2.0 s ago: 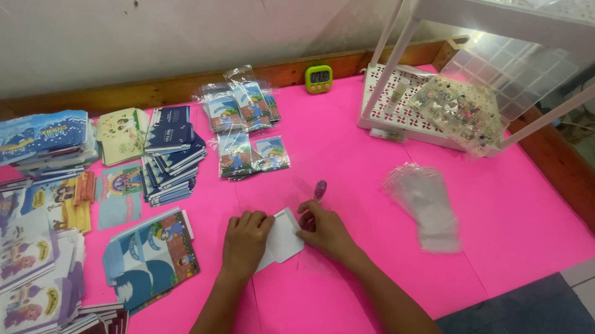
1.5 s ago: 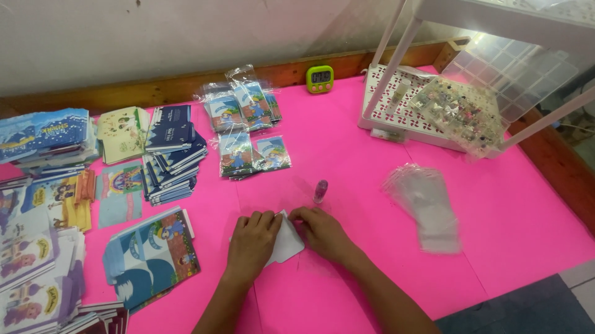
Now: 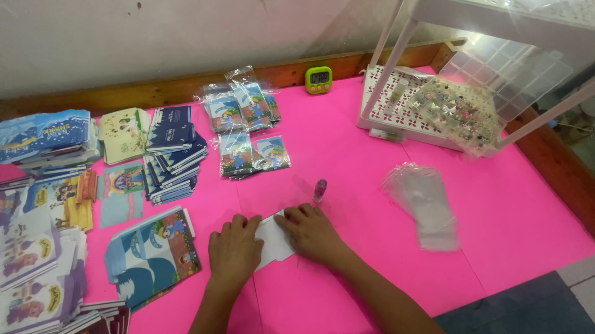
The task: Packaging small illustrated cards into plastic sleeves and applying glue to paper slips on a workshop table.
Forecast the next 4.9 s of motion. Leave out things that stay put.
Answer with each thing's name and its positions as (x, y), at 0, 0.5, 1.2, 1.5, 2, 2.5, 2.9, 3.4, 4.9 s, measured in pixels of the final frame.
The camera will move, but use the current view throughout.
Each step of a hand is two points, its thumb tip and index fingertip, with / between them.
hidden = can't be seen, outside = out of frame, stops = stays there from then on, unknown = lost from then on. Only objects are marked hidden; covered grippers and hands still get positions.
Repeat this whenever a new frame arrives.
small illustrated folded card: (272, 240) (278, 237) (281, 236) (266, 222) (256, 211) (261, 209) (263, 213) (269, 215) (266, 231)
clear plastic sleeve: hidden hidden hidden (313, 244) (313, 249) (295, 251) (303, 256) (304, 252) (302, 257)
left hand: (255, 240)/(257, 219) (258, 215)/(255, 195) (277, 250)/(276, 208) (262, 226)/(243, 187) (248, 220)/(236, 194) (258, 215)/(249, 199) (266, 217)/(272, 215) (280, 229)/(287, 229) (259, 222)/(260, 200)
right hand: (290, 233)/(278, 218) (290, 231)/(277, 212) (291, 237)/(285, 207) (303, 251)/(299, 222) (299, 238)/(300, 223) (291, 239)/(288, 213) (291, 237)/(290, 236) (292, 225)/(287, 215) (291, 228)/(295, 211)

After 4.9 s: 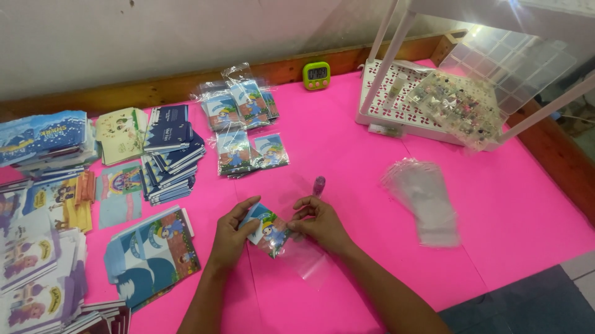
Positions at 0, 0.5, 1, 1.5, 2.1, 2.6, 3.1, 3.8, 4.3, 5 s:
small illustrated folded card: (266, 229) (266, 229) (246, 210) (263, 224) (273, 223) (278, 220) (287, 234) (289, 243) (296, 248) (292, 249)
clear plastic sleeve: (302, 254) (301, 255) (293, 245) (299, 240) (301, 251) (290, 248) (292, 247) (288, 241) (294, 244) (290, 245)
left hand: (259, 220)/(259, 198) (272, 233)/(253, 193) (243, 211)/(220, 187) (257, 221)/(250, 196) (259, 216)/(256, 194) (257, 216)/(257, 205) (268, 222)/(270, 216) (272, 224)/(273, 221) (279, 231)/(279, 226) (277, 230)/(282, 225)
right hand: (291, 225)/(295, 208) (289, 222)/(292, 210) (286, 239)/(285, 220) (293, 223)/(289, 215) (286, 236)/(283, 230) (287, 235)/(286, 227) (286, 230)/(286, 221) (290, 229)/(288, 208) (289, 222)/(290, 217) (287, 220)/(287, 218)

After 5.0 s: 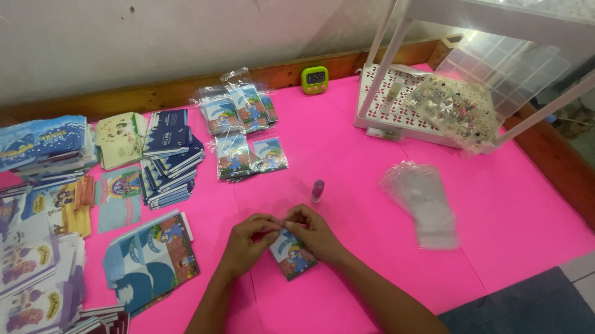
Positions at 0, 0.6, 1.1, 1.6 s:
small illustrated folded card: (292, 252) (279, 209) (268, 172) (274, 157)
clear plastic sleeve: (290, 249) (278, 205) (268, 169) (274, 154)
left hand: (277, 234)/(282, 228) (270, 220)/(251, 193) (264, 188)/(264, 176) (270, 164)/(267, 166)
right hand: (287, 223)/(287, 222) (290, 223)/(289, 207) (286, 228)/(282, 214) (286, 231)/(280, 223)

